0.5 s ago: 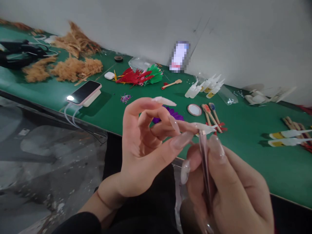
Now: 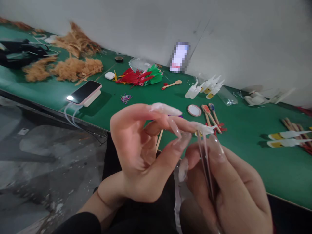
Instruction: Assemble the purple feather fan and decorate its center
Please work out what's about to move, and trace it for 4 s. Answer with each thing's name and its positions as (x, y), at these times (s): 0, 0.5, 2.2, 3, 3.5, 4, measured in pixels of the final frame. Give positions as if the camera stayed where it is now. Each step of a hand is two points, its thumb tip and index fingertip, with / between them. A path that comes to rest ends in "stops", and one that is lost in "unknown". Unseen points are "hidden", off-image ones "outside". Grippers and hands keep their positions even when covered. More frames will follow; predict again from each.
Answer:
metal tweezers: (209, 174) (204, 167) (195, 178) (196, 179) (196, 195) hidden
right hand: (208, 141)/(189, 172) (204, 144)/(181, 172) (200, 164)/(164, 188) (197, 178)/(160, 193) (202, 203)/(167, 225) unknown

